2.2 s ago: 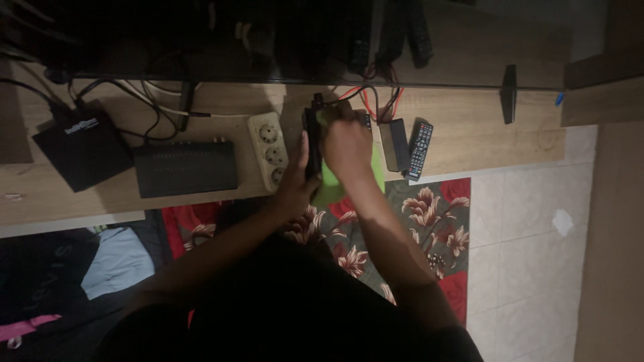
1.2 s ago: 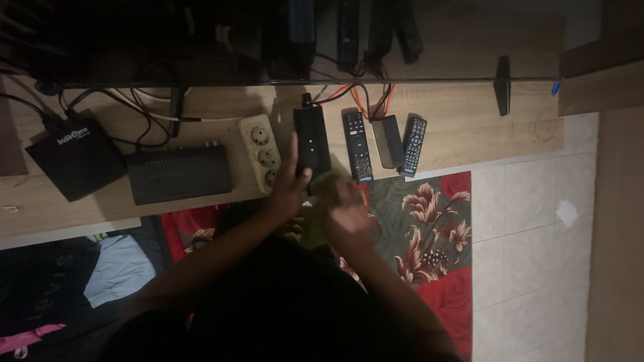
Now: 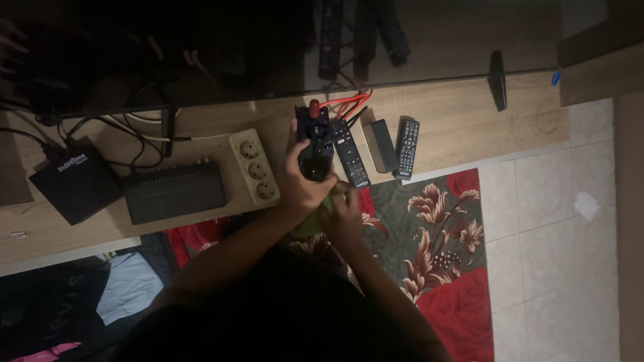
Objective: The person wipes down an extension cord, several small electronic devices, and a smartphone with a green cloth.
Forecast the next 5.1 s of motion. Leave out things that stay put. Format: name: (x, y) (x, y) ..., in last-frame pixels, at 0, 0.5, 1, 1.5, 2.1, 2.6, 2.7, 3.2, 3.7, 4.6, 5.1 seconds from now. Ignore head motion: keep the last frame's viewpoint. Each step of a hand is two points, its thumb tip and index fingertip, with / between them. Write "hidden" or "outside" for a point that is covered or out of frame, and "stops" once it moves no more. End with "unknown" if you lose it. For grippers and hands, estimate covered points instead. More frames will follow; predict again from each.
green cloth: (314, 215) (344, 197) (318, 193) (325, 183) (315, 177) (313, 165) (309, 168) (313, 160) (298, 170) (299, 195) (316, 203)
black power inverter with blue label: (315, 143) (319, 154) (307, 155) (310, 156) (304, 156) (302, 158) (303, 160) (303, 158) (291, 160) (312, 148) (315, 157)
left hand: (334, 171)/(305, 141) (326, 180)/(312, 158) (325, 184)/(305, 164) (323, 182)/(301, 165) (317, 177)/(296, 164) (314, 173)/(306, 165) (314, 173)/(308, 160) (318, 181)/(303, 166) (319, 188)/(299, 143) (313, 173)/(311, 154) (319, 178)/(296, 153)
right hand: (322, 207)/(329, 188) (362, 194)/(363, 176) (325, 186)/(325, 168) (332, 162)/(331, 144) (320, 167)/(315, 149) (311, 146)/(307, 122) (311, 145)/(302, 125) (309, 131)/(316, 111) (295, 153)/(290, 132) (311, 200)/(309, 176) (324, 210)/(321, 195)

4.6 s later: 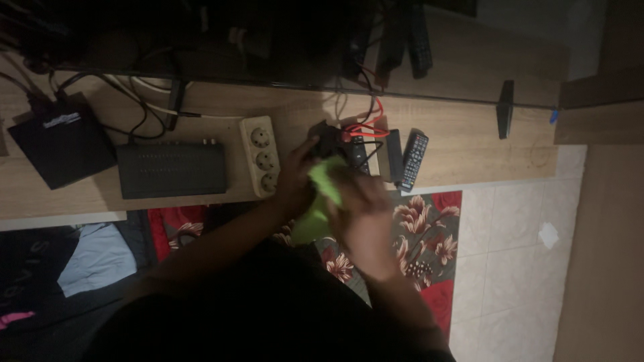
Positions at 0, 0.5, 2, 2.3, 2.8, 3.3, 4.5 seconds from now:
green cloth: (319, 199) (329, 208) (330, 190) (339, 189) (340, 196) (342, 200) (358, 187)
black power inverter with blue label: (327, 149) (331, 159) (313, 150) (319, 155) (327, 159) (324, 159) (333, 160)
left hand: (322, 174)/(326, 155) (330, 180)/(315, 153) (321, 179)/(295, 142) (330, 187)/(314, 149) (329, 183)/(316, 152) (332, 180)/(313, 152) (331, 186)/(310, 152)
right hand: (330, 206)/(333, 182) (335, 215)/(336, 200) (340, 162)/(343, 154) (349, 172)/(355, 162) (347, 174)/(342, 151) (342, 169)/(336, 152) (376, 154)/(382, 137)

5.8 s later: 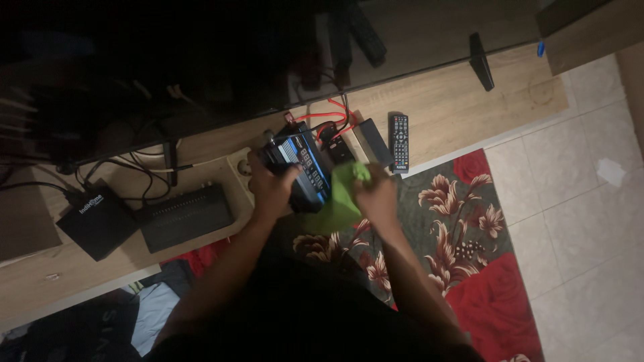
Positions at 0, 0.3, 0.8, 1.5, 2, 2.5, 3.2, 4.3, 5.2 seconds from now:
green cloth: (340, 197) (346, 224) (341, 177) (340, 185) (343, 202) (356, 208) (362, 192) (368, 205) outside
black power inverter with blue label: (301, 169) (365, 171) (319, 172) (323, 167) (317, 174) (329, 176) (325, 160) hidden hidden
dark rectangular phone-like device: (372, 143) (372, 143) (372, 143) (372, 143) (372, 143) (372, 143) (372, 143) (344, 156) outside
slim black remote control: (337, 149) (337, 149) (342, 147) (350, 142) (353, 162) (359, 171) outside stops
left hand: (297, 166)/(271, 150) (295, 159)/(267, 145) (293, 170)/(279, 156) (290, 146)/(281, 142) (315, 153)/(274, 140) (318, 157)/(270, 131) (315, 159)/(272, 135) (344, 141)/(354, 150) outside
right hand: (355, 179)/(358, 165) (345, 197)/(347, 175) (322, 154)/(323, 125) (338, 172)/(358, 145) (343, 192)/(363, 158) (357, 197)/(370, 165) (378, 174)/(395, 159) (362, 194)/(375, 181) unknown

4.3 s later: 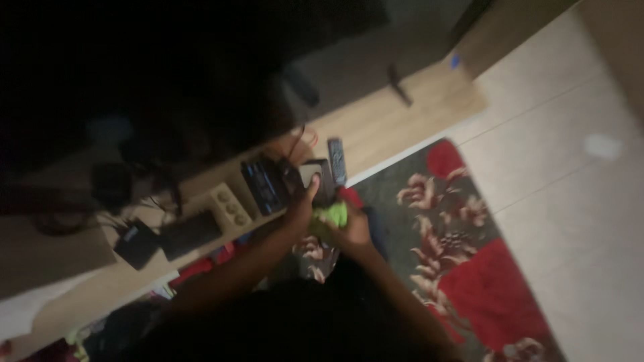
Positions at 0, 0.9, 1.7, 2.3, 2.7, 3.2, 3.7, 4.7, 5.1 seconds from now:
green cloth: (330, 217) outside outside outside outside outside outside outside outside
dark rectangular phone-like device: (318, 181) (545, 209) outside outside outside outside outside outside outside
left hand: (307, 175)/(319, 178) (533, 167)/(568, 191) outside outside outside outside outside outside outside
right hand: (323, 211)/(331, 199) outside outside outside outside outside outside outside outside

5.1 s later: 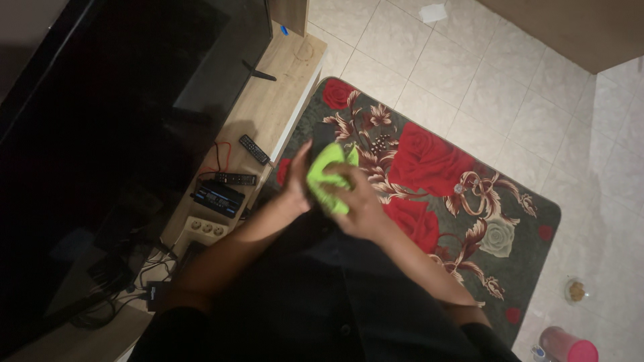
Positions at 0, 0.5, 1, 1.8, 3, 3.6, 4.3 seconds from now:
green cloth: (330, 175) (330, 182) (337, 166) (362, 158) (347, 161) (336, 188) (335, 189)
dark rectangular phone-like device: (321, 156) (325, 155) (328, 181) (330, 174) (329, 184) (332, 168) (328, 172)
left hand: (311, 141)/(337, 146) (314, 144)/(338, 152) (318, 151)/(339, 154) (331, 167)/(341, 163) (319, 156)/(340, 160) (315, 154)/(337, 158) (315, 152)/(338, 155)
right hand: (329, 204)/(320, 185) (330, 216)/(319, 193) (337, 190)/(327, 169) (362, 161)/(365, 144) (347, 188)/(344, 161) (338, 219)/(325, 197) (333, 215)/(326, 195)

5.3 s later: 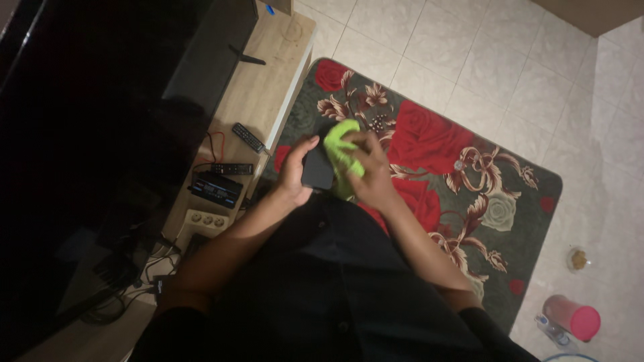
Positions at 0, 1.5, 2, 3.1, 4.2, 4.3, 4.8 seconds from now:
green cloth: (343, 153) (331, 169) (327, 166) (343, 157) (342, 165) (349, 158) (347, 171)
dark rectangular phone-like device: (320, 161) (328, 148) (319, 152) (319, 170) (325, 180) (331, 175) (319, 170)
left hand: (312, 139)/(320, 140) (313, 137)/(335, 142) (306, 134)/(333, 139) (312, 155)/(335, 142) (343, 200)/(341, 155) (337, 195)/(336, 159) (305, 161)/(317, 138)
right hand: (345, 168)/(340, 149) (333, 200)/(321, 177) (332, 189)/(319, 166) (343, 188)/(337, 163) (346, 186)/(336, 167) (348, 169)/(346, 154) (351, 158)/(343, 148)

